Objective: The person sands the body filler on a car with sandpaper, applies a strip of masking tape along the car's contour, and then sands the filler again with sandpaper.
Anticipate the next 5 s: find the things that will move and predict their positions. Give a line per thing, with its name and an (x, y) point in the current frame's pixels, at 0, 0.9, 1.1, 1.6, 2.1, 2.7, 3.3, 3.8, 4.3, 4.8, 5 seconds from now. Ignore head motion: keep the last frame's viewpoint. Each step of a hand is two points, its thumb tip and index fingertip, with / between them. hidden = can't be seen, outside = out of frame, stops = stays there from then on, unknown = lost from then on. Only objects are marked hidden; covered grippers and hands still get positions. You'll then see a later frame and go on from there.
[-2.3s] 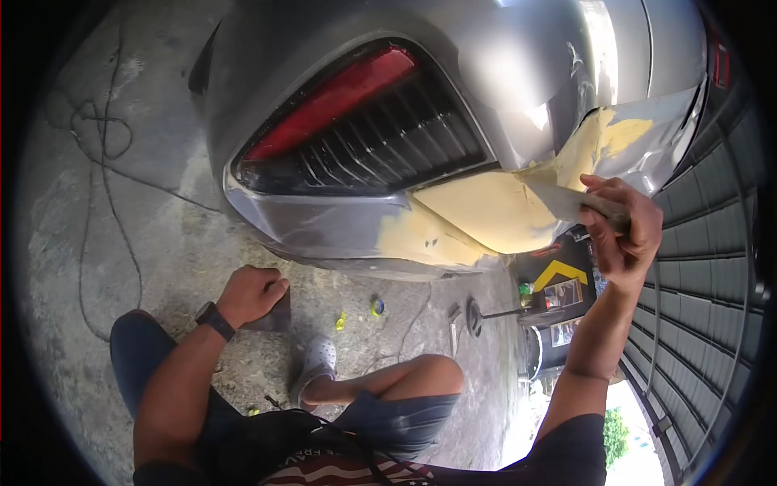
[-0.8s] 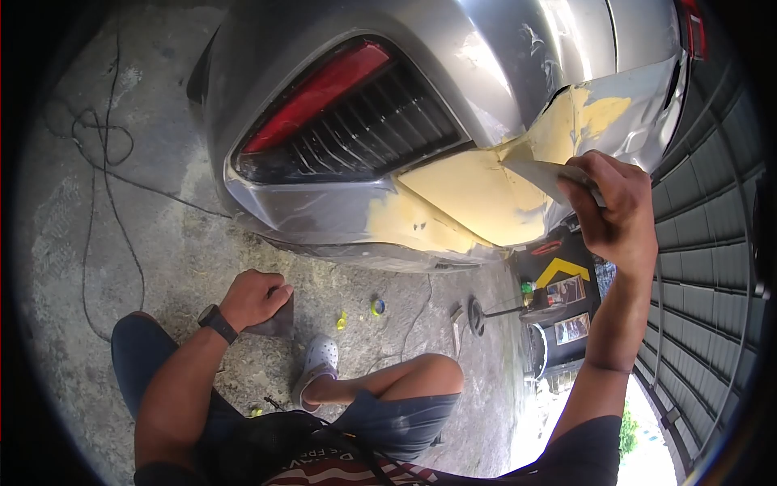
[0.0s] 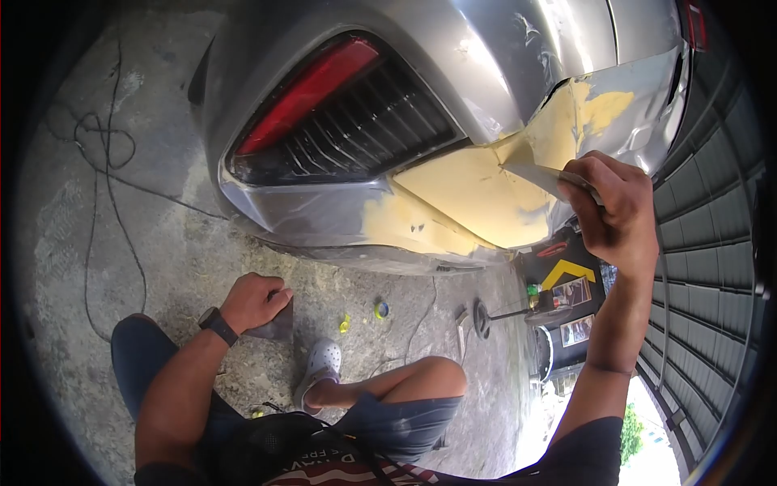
light grey metal scraper blade: (546, 180) (546, 186) (545, 186) (551, 210) (559, 189) (529, 225) (508, 221) (511, 223) (501, 234) (514, 220) (518, 215)
right hand: (571, 184)/(573, 178) (568, 189)/(571, 181) (569, 188)/(570, 183) (570, 221)/(572, 207) (576, 196)/(580, 181) (533, 230)/(543, 214) (516, 228)/(521, 207) (524, 222)/(525, 203) (512, 238)/(508, 225) (521, 223)/(522, 213) (524, 222)/(525, 210)

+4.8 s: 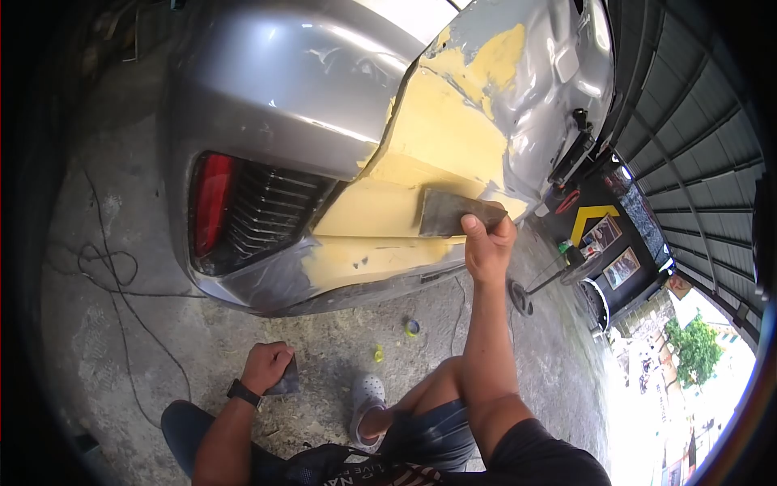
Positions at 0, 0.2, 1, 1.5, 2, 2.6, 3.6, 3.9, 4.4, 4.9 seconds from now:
light grey metal scraper blade: (459, 214) (458, 209) (322, 362) (330, 368) (316, 362) (312, 361) (364, 383) (342, 375) (408, 349) (411, 317)
dark grey metal scraper blade: (284, 378) (283, 378) (297, 412) (298, 411) (288, 399) (282, 395) (317, 409) (298, 409) (310, 417) (301, 398)
left hand: (292, 351)/(285, 360) (292, 351)/(284, 360) (317, 379)/(313, 378) (322, 374)/(311, 378) (306, 366)/(300, 365) (304, 363)/(296, 363) (351, 383)/(347, 385) (328, 379)/(317, 388) (344, 398)/(330, 401) (339, 369)/(338, 377)
right hand: (464, 215)/(467, 202) (464, 214)/(466, 200) (334, 367)/(331, 353) (320, 255)/(400, 187) (365, 232)/(424, 164) (490, 156)/(512, 155) (363, 394)/(358, 383) (347, 382)/(344, 368) (405, 354)/(409, 336) (412, 327)/(419, 311)

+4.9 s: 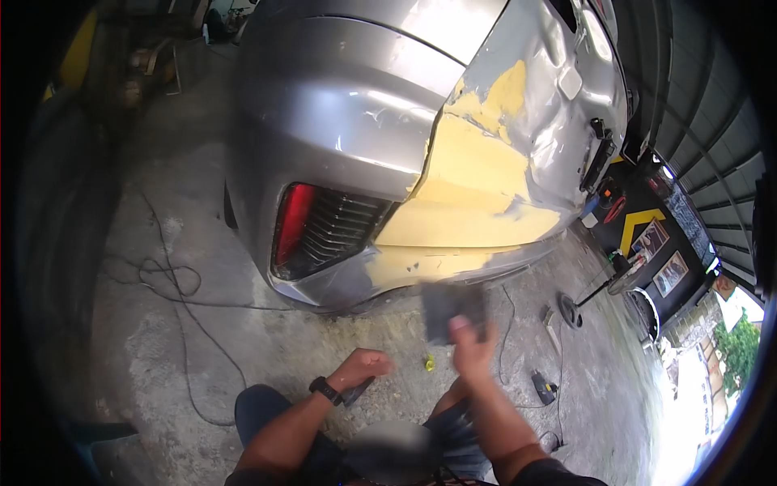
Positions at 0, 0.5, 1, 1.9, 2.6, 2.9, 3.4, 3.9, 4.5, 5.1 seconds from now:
light grey metal scraper blade: (454, 311) (410, 373) (463, 202) (438, 176) (430, 174) (430, 173) (430, 171) (435, 176) (439, 171) (443, 167)
dark grey metal scraper blade: (356, 390) (360, 398) (368, 399) stops
left hand: (392, 364)/(391, 372) (391, 374)/(385, 377) (400, 375)/(387, 372) (400, 377)/(387, 374) stops
right hand: (454, 319)/(460, 306) (409, 380)/(405, 373) (470, 227)/(462, 186) (450, 199)/(445, 160) (450, 200)/(437, 154) (451, 199)/(439, 155) (448, 196)/(439, 156) (458, 204)/(444, 160) (459, 195)/(444, 153) (454, 187)/(451, 149)

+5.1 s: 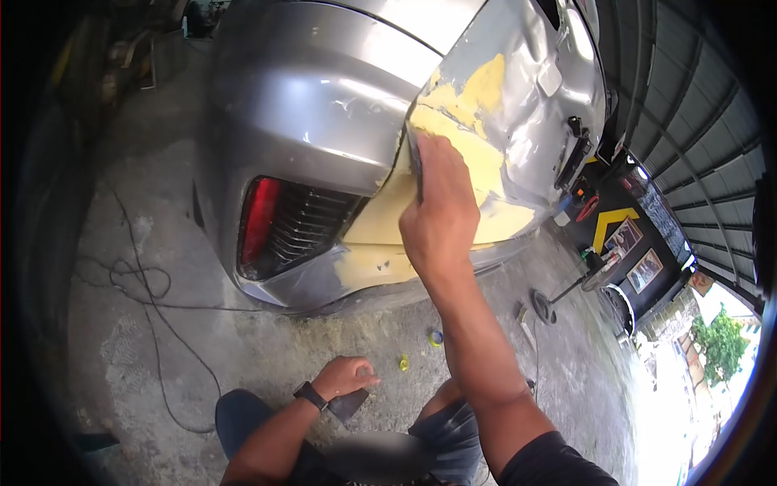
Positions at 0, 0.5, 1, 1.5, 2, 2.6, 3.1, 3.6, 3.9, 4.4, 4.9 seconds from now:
light grey metal scraper blade: (416, 160) (406, 167) (399, 158) (404, 154) (411, 151) (447, 337) (359, 410) (338, 376) (331, 379) (341, 365) (328, 370)
dark grey metal scraper blade: (347, 405) (346, 404) (347, 402) (346, 402) (349, 405) (340, 402) (357, 400) (356, 391) (347, 380) (359, 374) (346, 378)
left hand: (379, 383)/(368, 374) (379, 381)/(367, 374) (379, 383)/(367, 375) (377, 382)/(365, 373) (382, 384)/(371, 374) (365, 375)/(354, 374) (359, 362)/(349, 368) (434, 171)/(438, 112) (490, 273)/(512, 228) (252, 182)/(218, 134) (441, 318)/(450, 289)
right hand: (428, 182)/(424, 142) (429, 192)/(413, 147) (417, 185)/(409, 140) (428, 177)/(414, 138) (428, 174)/(420, 130) (453, 347)/(457, 332) (365, 405)/(353, 404) (360, 382)/(348, 381) (352, 374)/(341, 373) (361, 367)/(353, 365) (347, 370)/(338, 369)

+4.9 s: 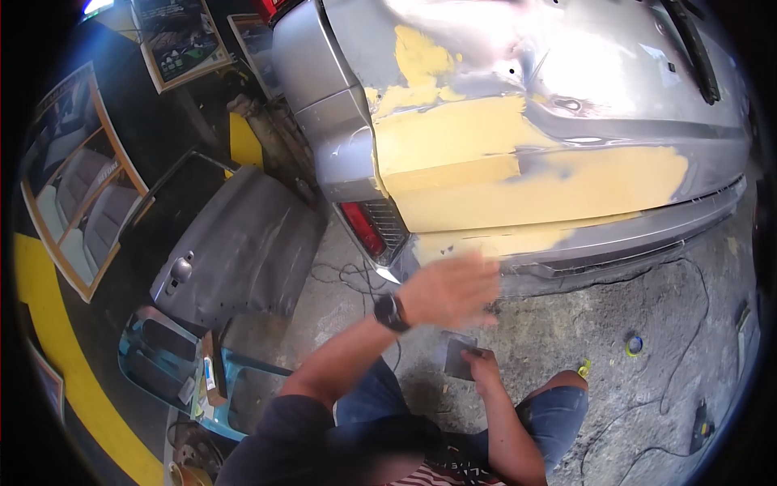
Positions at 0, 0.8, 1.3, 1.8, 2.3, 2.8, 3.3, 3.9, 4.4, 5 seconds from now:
light grey metal scraper blade: (447, 347) (455, 356) (468, 356) (476, 353) (471, 352) stops
dark grey metal scraper blade: (461, 360) (490, 339) (388, 183) (380, 190) (376, 193) (369, 195) (368, 188) (370, 188) (366, 188) (368, 164)
left hand: (485, 306)/(492, 274) (449, 347)/(456, 350) (465, 345)/(464, 353) (472, 342)/(473, 349) (466, 342)/(469, 347) stops
right hand: (462, 351)/(460, 350) (495, 342)/(500, 325) (416, 199)/(368, 176) (401, 206)/(363, 177) (396, 205)/(360, 177) (384, 207)/(355, 179) (382, 200)/(357, 173) (384, 194)/(355, 171) (380, 194)/(352, 171) (390, 179)/(350, 153)

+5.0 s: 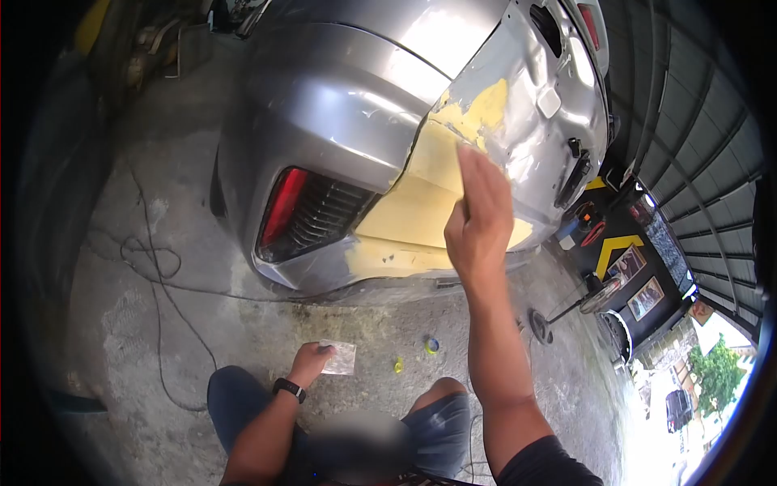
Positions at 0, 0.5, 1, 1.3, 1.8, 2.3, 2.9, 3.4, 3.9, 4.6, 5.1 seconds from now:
dark grey metal scraper blade: (464, 174) (441, 200) (452, 264) (493, 176) (466, 185) (464, 187) (452, 185) (476, 193) (472, 201) (466, 217) (466, 213)
right hand: (471, 198)/(464, 156) (448, 217)/(445, 181) (459, 286)/(453, 252) (499, 186)/(502, 171) (474, 177)/(477, 163) (470, 175)/(473, 162) (460, 173)/(462, 163) (484, 186)/(485, 173) (484, 192)/(482, 187) (476, 230)/(478, 221) (470, 229)/(466, 200)

